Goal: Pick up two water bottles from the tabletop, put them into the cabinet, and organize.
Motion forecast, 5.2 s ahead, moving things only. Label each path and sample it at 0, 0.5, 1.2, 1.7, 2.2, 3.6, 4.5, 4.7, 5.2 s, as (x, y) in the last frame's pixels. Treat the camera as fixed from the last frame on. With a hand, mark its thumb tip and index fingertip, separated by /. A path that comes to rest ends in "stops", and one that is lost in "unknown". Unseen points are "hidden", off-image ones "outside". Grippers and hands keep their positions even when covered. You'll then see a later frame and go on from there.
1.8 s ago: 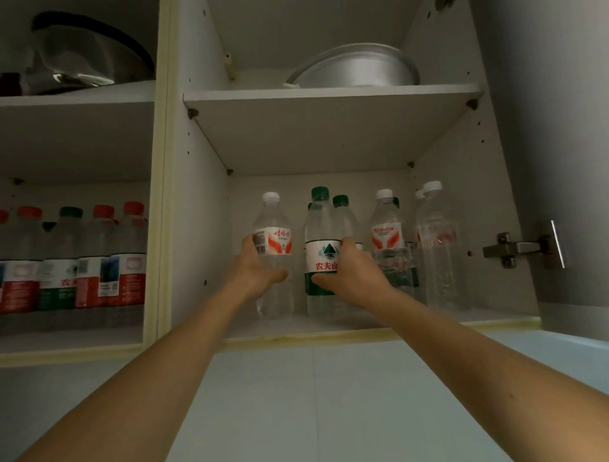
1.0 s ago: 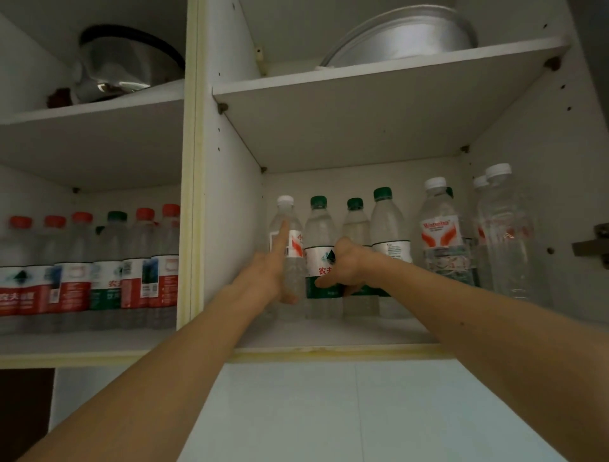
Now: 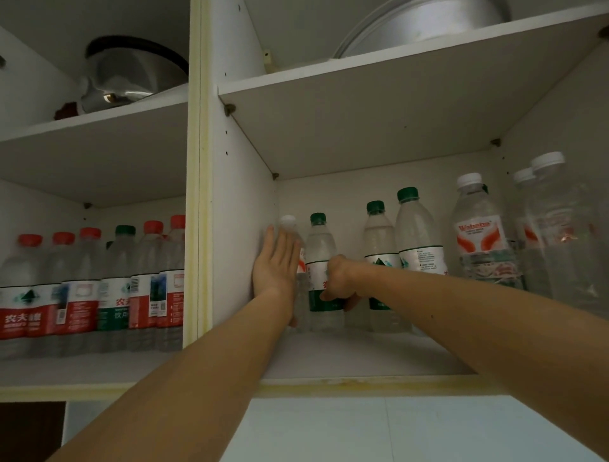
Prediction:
green-capped bottle with green and white label: (383, 265) (383, 265) (383, 265) (383, 265) (372, 267) (353, 271) stops
green-capped bottle with green and white label: (420, 255) (420, 255) (420, 255) (420, 255) (415, 261) (387, 266) (388, 266) (388, 265) (392, 268)
left hand: (298, 315)/(296, 236) (299, 315)/(299, 239) (312, 287)/(312, 235) (381, 252)/(344, 204) (391, 270)/(355, 208) (375, 295)/(358, 222) (366, 302)/(357, 225) (368, 288)/(354, 219) (413, 256)/(389, 196)
right hand: (321, 298)/(328, 281) (319, 295)/(330, 283) (346, 263)/(347, 265) (405, 252)/(413, 213) (402, 265)/(421, 235) (390, 295)/(395, 264) (389, 293)/(398, 269) (390, 286)/(395, 261) (504, 220)/(506, 193)

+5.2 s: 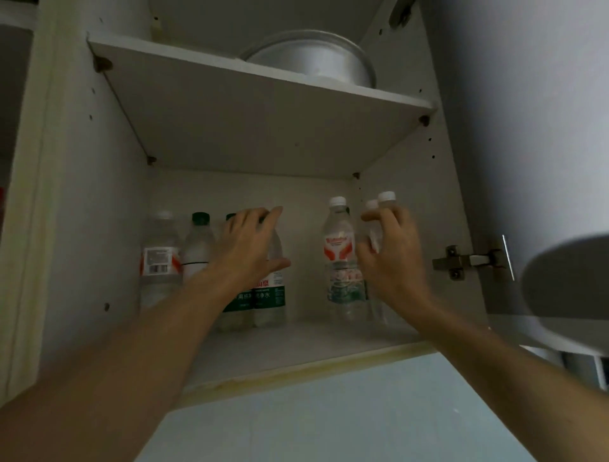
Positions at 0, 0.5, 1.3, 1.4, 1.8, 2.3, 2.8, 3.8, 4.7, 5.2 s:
white-capped bottle with red and white label: (343, 258) (343, 258) (343, 258) (343, 258) (343, 258) (343, 258) (349, 263) (304, 267) (297, 269) (299, 269)
white-capped bottle with red and white label: (375, 255) (375, 255) (375, 255) (375, 255) (376, 258) (376, 258) (374, 259) (371, 261) (352, 264) (362, 262)
clear white-capped bottle without label: (393, 257) (399, 260) (299, 266) (279, 266) (197, 275) (201, 266) stops
green-capped bottle with green and white label: hidden hidden (364, 261) (364, 261) (364, 261) (364, 261) (364, 261) (364, 261) (364, 261) (336, 267)
left hand: (290, 261)/(276, 204) (310, 265)/(298, 207) (315, 236)/(295, 196) (298, 238)/(278, 197) (220, 253)/(197, 218) (292, 238)/(256, 187) (365, 268)/(336, 198) (313, 272)/(306, 218) (304, 273)/(298, 227) (321, 286)/(327, 235)
right hand: (359, 237)/(362, 216) (375, 266)/(406, 215) (290, 287)/(301, 221) (298, 287)/(300, 252) (355, 266)/(382, 240) (366, 268)/(388, 247) (370, 269)/(385, 259) (366, 281)/(367, 272) (344, 287)/(349, 275) (355, 285)/(357, 274)

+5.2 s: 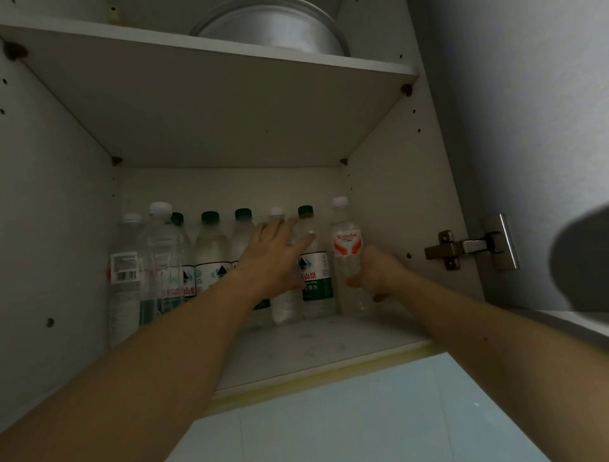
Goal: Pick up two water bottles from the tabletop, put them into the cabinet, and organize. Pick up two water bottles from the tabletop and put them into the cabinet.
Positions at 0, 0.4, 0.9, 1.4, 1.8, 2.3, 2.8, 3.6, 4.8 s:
white-capped bottle with red and white label: (348, 255) (347, 256) (337, 261) (342, 261) (349, 259) (342, 247) stops
left hand: (307, 284)/(310, 228) (312, 293)/(313, 237) (308, 291)/(314, 238) (309, 292)/(319, 243) (303, 307)/(325, 269) (330, 257)/(314, 236) (138, 212)/(159, 272) unknown
right hand: (343, 281)/(347, 269) (366, 298)/(339, 220) (354, 301)/(329, 222) (355, 299)/(332, 221) (355, 294)/(333, 222) (326, 274)/(332, 232) (224, 244)/(271, 300) unknown

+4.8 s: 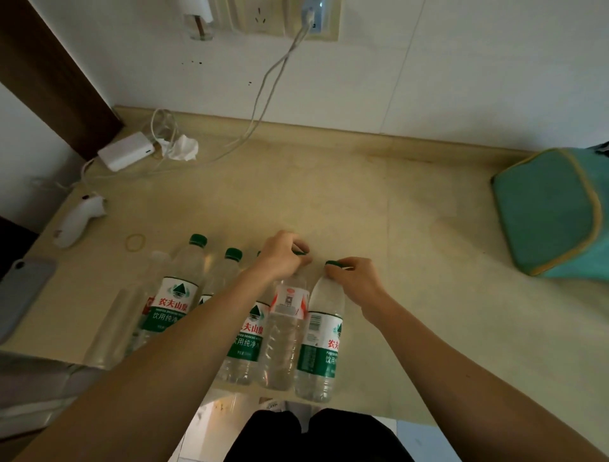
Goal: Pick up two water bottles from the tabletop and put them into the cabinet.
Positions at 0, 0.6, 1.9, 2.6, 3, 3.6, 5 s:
green-capped bottle with red and white label: (286, 322) (287, 272) (292, 268) hidden hidden hidden hidden
green-capped bottle with green and white label: (322, 331) (341, 285) (351, 277) hidden hidden hidden hidden
left hand: (311, 256)/(308, 248) (313, 233)/(314, 213) (313, 293)/(296, 253) (412, 137)/(364, 4) unknown
right hand: (325, 264)/(328, 266) (347, 257)/(358, 236) (327, 298)/(353, 274) (486, 163)/(575, 110) unknown

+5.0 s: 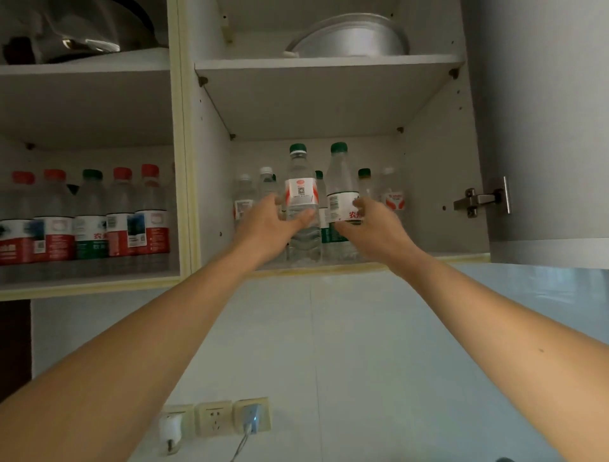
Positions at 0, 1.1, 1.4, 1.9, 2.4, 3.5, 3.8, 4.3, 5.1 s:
left hand: (313, 206)/(294, 199) outside outside outside outside outside outside outside outside
right hand: (337, 221)/(347, 203) outside outside outside outside outside outside outside outside

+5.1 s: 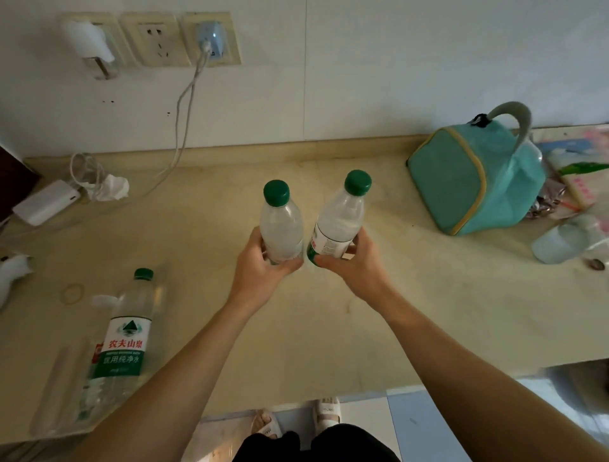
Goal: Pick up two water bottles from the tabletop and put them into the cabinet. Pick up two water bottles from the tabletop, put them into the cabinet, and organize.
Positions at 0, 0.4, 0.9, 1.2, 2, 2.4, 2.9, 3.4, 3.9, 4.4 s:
green-capped bottle with green and white label: (282, 227) (280, 90) hidden hidden hidden hidden hidden hidden hidden hidden
green-capped bottle with green and white label: (338, 221) (390, 95) hidden hidden hidden hidden hidden hidden hidden hidden
left hand: (303, 261)/(281, 232) (314, 165)/(286, 119) unknown
right hand: (313, 257)/(332, 226) (342, 160)/(374, 122) unknown

